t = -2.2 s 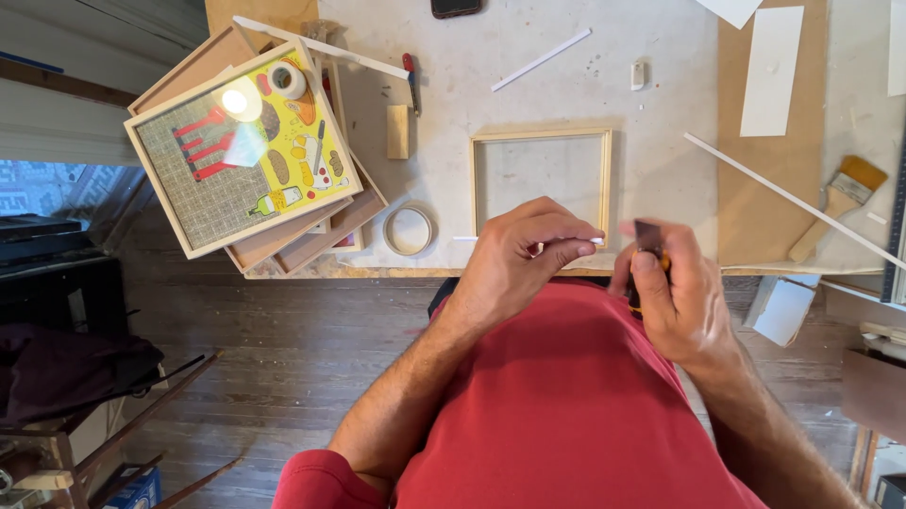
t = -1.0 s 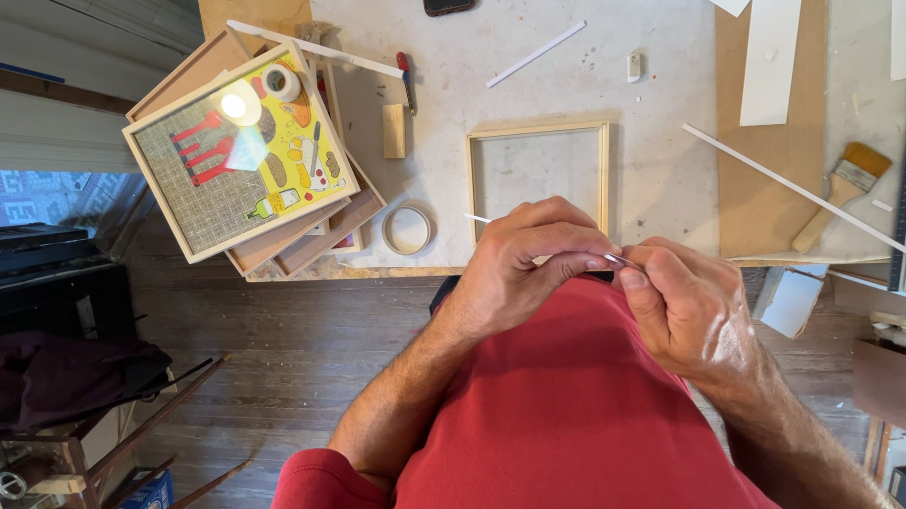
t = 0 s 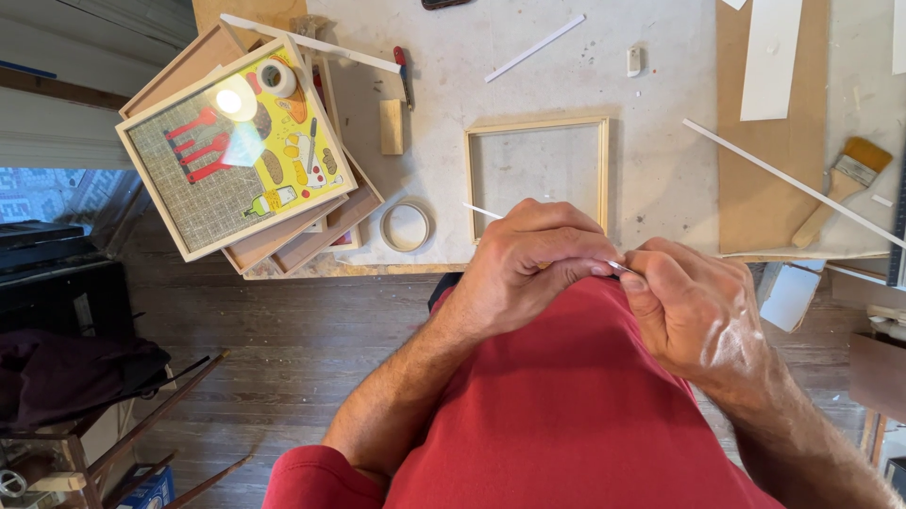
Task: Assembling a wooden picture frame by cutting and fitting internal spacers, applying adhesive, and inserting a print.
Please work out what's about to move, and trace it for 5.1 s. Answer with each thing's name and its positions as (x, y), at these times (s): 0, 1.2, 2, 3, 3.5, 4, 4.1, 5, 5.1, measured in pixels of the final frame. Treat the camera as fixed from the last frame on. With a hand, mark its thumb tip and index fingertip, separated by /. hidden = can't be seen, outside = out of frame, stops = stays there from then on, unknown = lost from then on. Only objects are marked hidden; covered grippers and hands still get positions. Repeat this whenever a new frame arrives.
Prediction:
orange and black utility knife: (631, 273) (631, 212) (618, 205) stops
short white spacer strip: (542, 238) (528, 180) (519, 174) (520, 173) (526, 183) (524, 180) stops
left hand: (607, 261)/(616, 258) (571, 170)/(573, 185) (562, 160)/(560, 177) (562, 165)/(556, 180) (564, 169)/(561, 176) (564, 170)/(562, 179) stops
right hand: (634, 271)/(642, 280) (633, 228)/(634, 190) (622, 226)/(629, 178) (621, 224)/(625, 178) (614, 229)/(619, 182) (612, 224)/(618, 184) (612, 224)/(617, 186) (617, 213)/(623, 174) (618, 216)/(623, 177)

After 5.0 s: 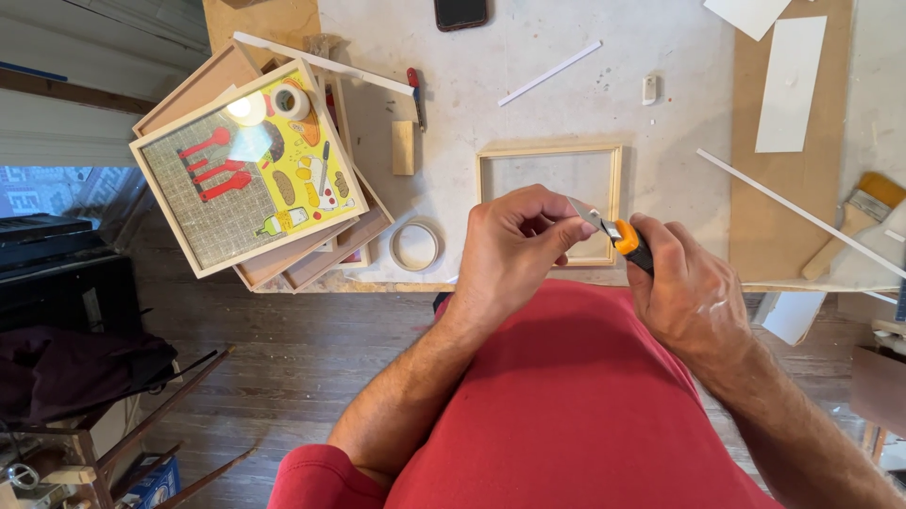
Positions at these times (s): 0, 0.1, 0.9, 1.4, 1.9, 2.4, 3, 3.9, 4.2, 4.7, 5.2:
orange and black utility knife: (631, 245) (631, 245) (727, 215) (725, 197) (725, 221) stops
empty wooden picture frame with glass: (549, 198) (549, 198) (549, 198) (549, 198) (549, 198) (549, 198) (549, 198) (561, 208) stops
short white spacer strip: (541, 229) (543, 227) (545, 218) (493, 201) (524, 226) (549, 168) (541, 156) hidden hidden hidden hidden
left hand: (587, 224)/(579, 230) (589, 227)/(581, 237) (583, 221)/(583, 221) (478, 146)/(469, 139) (475, 194)/(472, 190) (458, 225)/(439, 209) (466, 208)/(464, 197) (514, 173)/(511, 166) (503, 217)/(493, 209) (511, 155)/(502, 158) (508, 154)/(502, 157)
right hand: (633, 256)/(642, 218) (634, 259)/(641, 221) (697, 231)/(723, 207) (685, 231)/(706, 202) (582, 271)/(583, 257) (612, 180)/(617, 179) (600, 160)/(610, 156) (599, 254)/(601, 254) (611, 194)/(629, 180) (617, 182)/(628, 177) (619, 181)/(631, 177)

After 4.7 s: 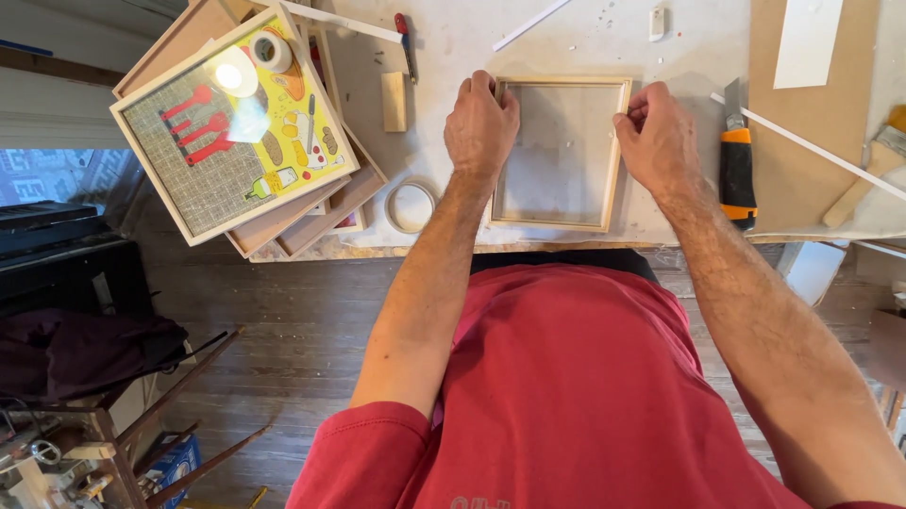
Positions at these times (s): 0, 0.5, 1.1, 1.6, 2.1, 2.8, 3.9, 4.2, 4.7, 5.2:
orange and black utility knife: (736, 161) (736, 161) (736, 161) (736, 161) (736, 161) (736, 161) (736, 161) (746, 150) (787, 149) (618, 237)
empty wooden picture frame with glass: (559, 153) (560, 153) (555, 138) (555, 138) (555, 136) stops
long white spacer strip: (813, 146) (813, 146) (813, 146) (832, 159) (726, 185) (661, 190) (640, 199) (645, 198) stops
left hand: (503, 95)/(494, 98) (500, 95)/(494, 98) (492, 92)/(481, 98) (482, 179)/(474, 175) (501, 125)/(482, 112) (493, 137)/(478, 109) (489, 137)/(470, 113) (599, 212)/(596, 201) (589, 196)/(601, 198) (589, 199)/(606, 162)
right hand: (617, 116)/(629, 111) (620, 116)/(632, 111) (643, 93)/(655, 78) (821, 160)/(840, 154) (675, 189)/(675, 184) (606, 200)/(605, 198) (673, 165)/(674, 167) (717, 155)/(767, 132) (812, 126)/(800, 115) (601, 253)/(617, 243)

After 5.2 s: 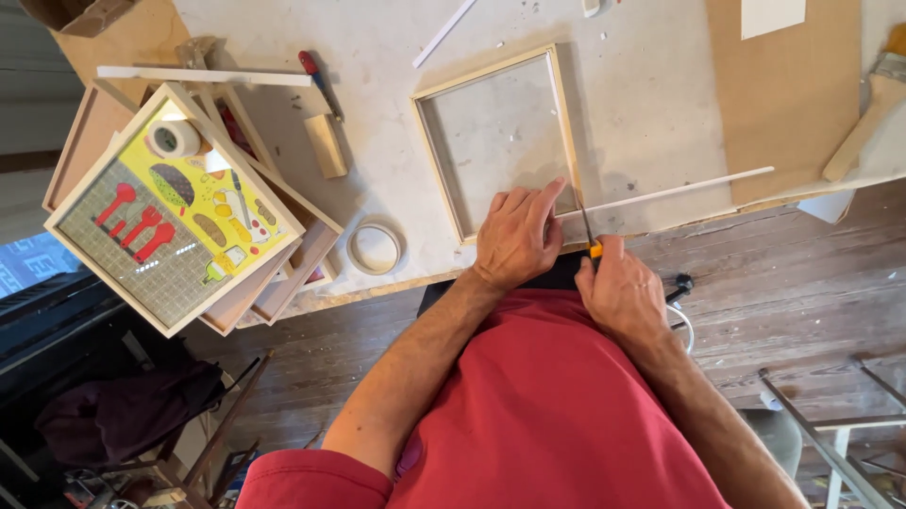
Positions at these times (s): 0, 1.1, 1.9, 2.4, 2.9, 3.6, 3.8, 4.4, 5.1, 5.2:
orange and black utility knife: (595, 249) (595, 247) (595, 257) (783, 210) (851, 72) outside outside (837, 204) (817, 203) (815, 204)
long white spacer strip: (620, 204) (625, 200) (622, 201) (635, 121) (595, 118) (756, 121) (780, 109) (782, 122) (780, 128) (778, 130)
left hand: (554, 218)/(562, 180) (581, 214)/(566, 193) (581, 217)/(564, 223) (588, 177)/(572, 184) (531, 208)/(528, 208) (695, 167)/(702, 157) (722, 156)/(733, 146) (753, 156)/(747, 150) (745, 162)/(746, 158) (739, 161)/(743, 155)
right hand: (583, 262)/(599, 245) (585, 255)/(602, 244) (586, 261)/(607, 250) (734, 189)/(744, 177) (753, 70)/(839, 37) outside outside (766, 221)/(779, 207) (762, 227)/(783, 222) (760, 228)/(782, 224)

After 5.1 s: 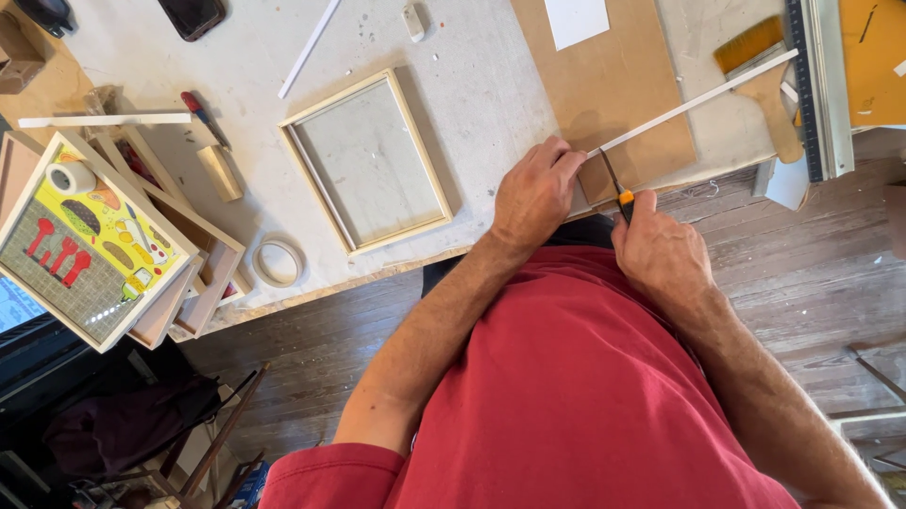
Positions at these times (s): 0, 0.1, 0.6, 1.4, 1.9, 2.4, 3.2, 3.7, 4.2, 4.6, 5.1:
orange and black utility knife: (624, 201) (626, 201) (628, 200) (632, 200) (636, 198) (614, 84) (614, 113) stops
empty wooden picture frame with glass: (365, 163) (365, 163) (365, 163) (365, 163) (365, 163) (365, 163) (365, 163) (368, 170) (356, 175) (348, 178) (330, 189)
long white spacer strip: (648, 126) (649, 127) (650, 124) (648, 128) (719, 95) stops
short white spacer strip: hidden hidden hidden hidden (588, 157) (505, 204) (388, 235) (385, 238) stops
left hand: (578, 164)/(581, 159) (577, 163)/(581, 157) (573, 176)/(619, 161) (580, 175)/(620, 157) (578, 174)/(623, 156) (510, 204)/(498, 156) (332, 227)/(301, 215) (332, 239)/(313, 222) (326, 239)/(309, 221) (324, 239)/(311, 222) (413, 248)/(407, 243)
right hand: (617, 224)/(641, 217) (617, 225)/(642, 219) (622, 223)/(644, 219) (627, 219)/(646, 219) (627, 217)/(654, 215) (618, 120)/(624, 78) (434, 211)/(437, 212) (427, 219)/(429, 218) (422, 222)/(421, 220) (424, 232)/(427, 230) (455, 229)/(442, 216)

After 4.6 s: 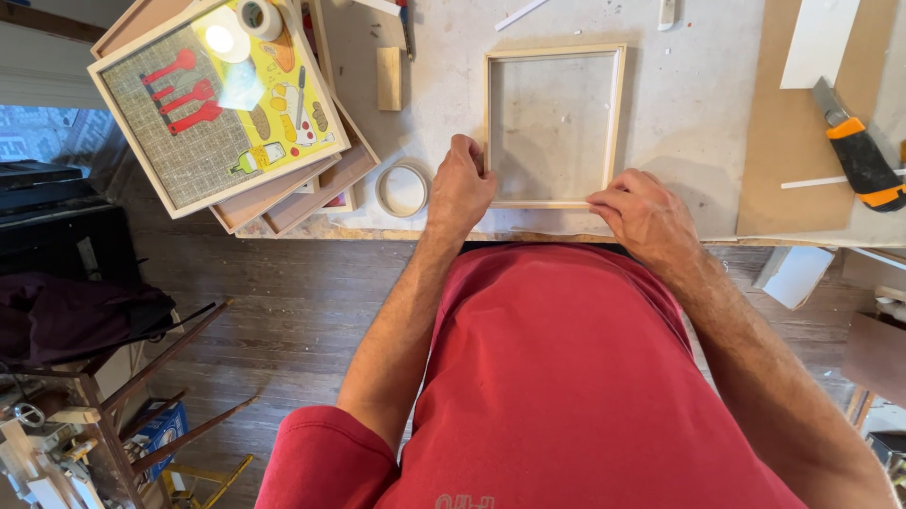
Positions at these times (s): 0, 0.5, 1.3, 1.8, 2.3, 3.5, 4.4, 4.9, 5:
short white spacer strip: (545, 204) (542, 204) (574, 205) (594, 184) (604, 182) (576, 197) (550, 201) stops
left hand: (485, 178)/(477, 157) (588, 215)/(585, 208) (572, 210)/(565, 206) (552, 189)/(552, 189) (544, 185)/(541, 174) (475, 183)/(472, 169) (490, 188)/(481, 162) stops
right hand: (594, 204)/(595, 204) (611, 213)/(608, 196) (605, 213)/(609, 201) (646, 182)/(654, 182) (679, 194)/(700, 193) (630, 188)/(629, 186) (598, 196)/(597, 195) (591, 203)/(590, 202) (588, 209)/(588, 206)

